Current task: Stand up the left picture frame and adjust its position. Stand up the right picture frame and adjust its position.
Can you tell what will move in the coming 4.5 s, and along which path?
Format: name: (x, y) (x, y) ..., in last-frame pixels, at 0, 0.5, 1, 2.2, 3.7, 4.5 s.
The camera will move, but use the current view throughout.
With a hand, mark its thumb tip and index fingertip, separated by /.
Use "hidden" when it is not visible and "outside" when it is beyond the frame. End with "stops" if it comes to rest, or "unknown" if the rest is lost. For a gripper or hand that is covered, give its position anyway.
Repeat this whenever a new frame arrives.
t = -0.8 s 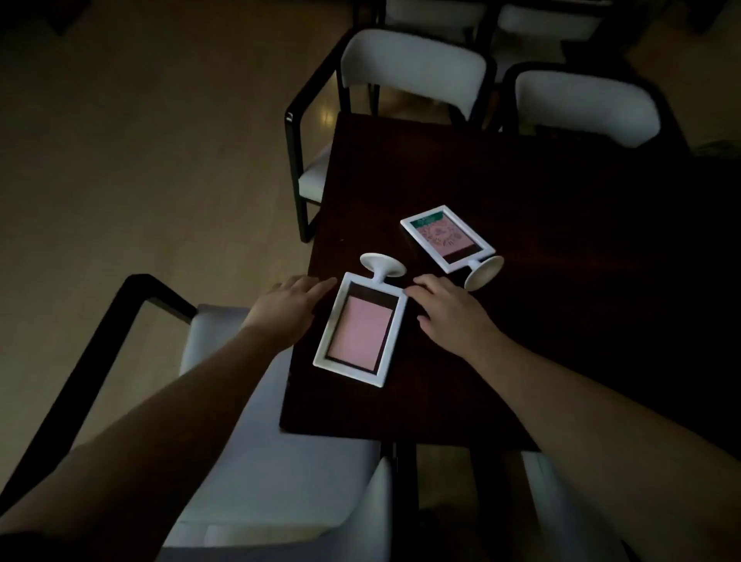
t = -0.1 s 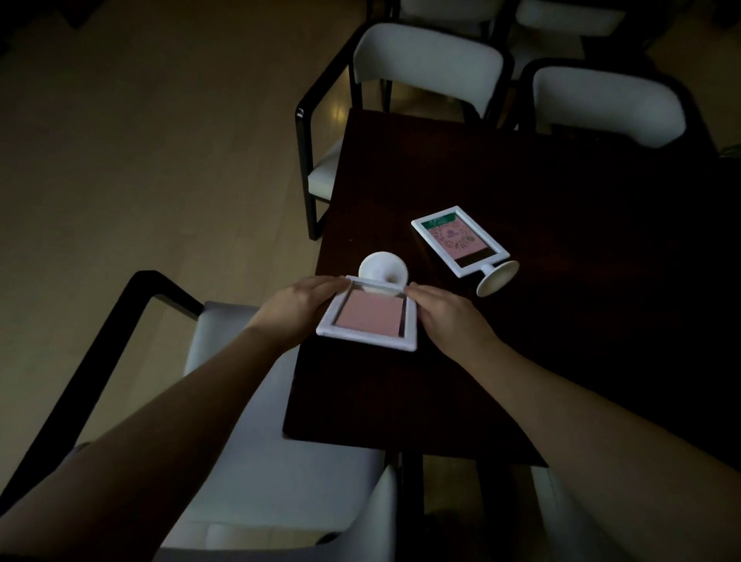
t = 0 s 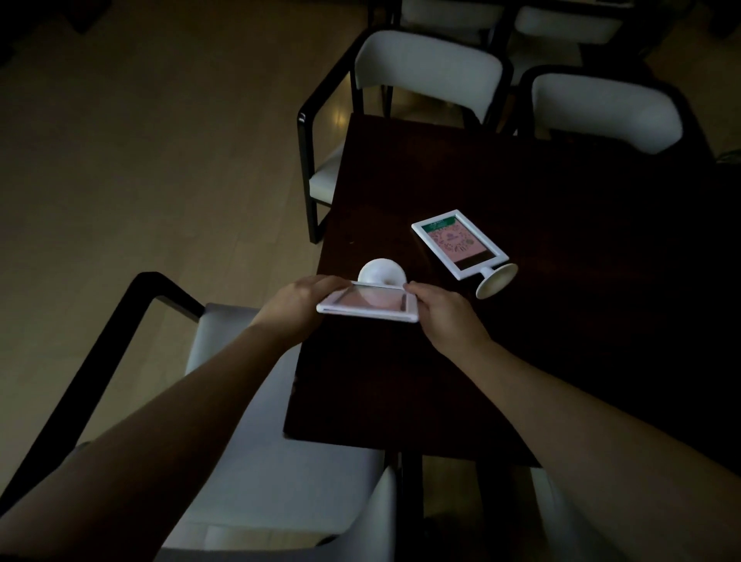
white pedestal frame with pink card: (370, 300) (379, 275) (380, 273) (351, 269) (344, 265) (344, 265)
left hand: (335, 309)/(347, 285) (341, 283)/(341, 286) (347, 286)/(343, 278) (360, 371)/(332, 316) (482, 278)/(455, 271) (472, 306)/(473, 304)
right hand: (416, 299)/(407, 282) (408, 298)/(406, 293) (405, 299)/(405, 290) (370, 361)/(359, 314) (517, 253)/(518, 247) (506, 291)/(510, 290)

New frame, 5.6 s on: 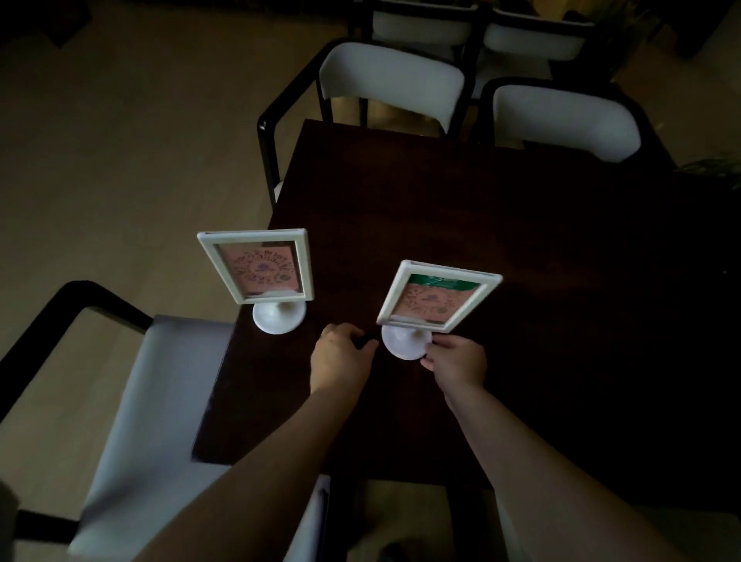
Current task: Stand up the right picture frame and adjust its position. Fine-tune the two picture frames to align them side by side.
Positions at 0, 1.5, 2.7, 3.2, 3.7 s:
white pedestal frame with pink and green card: (432, 301) (392, 285) (340, 282) stops
left hand: (375, 340)/(360, 335) (299, 366)/(273, 319) (274, 328)/(249, 304) stops
right hand: (427, 347)/(428, 339) (365, 338)/(376, 325) (238, 224)/(239, 205) (255, 239)/(254, 235) (257, 237)/(254, 236)

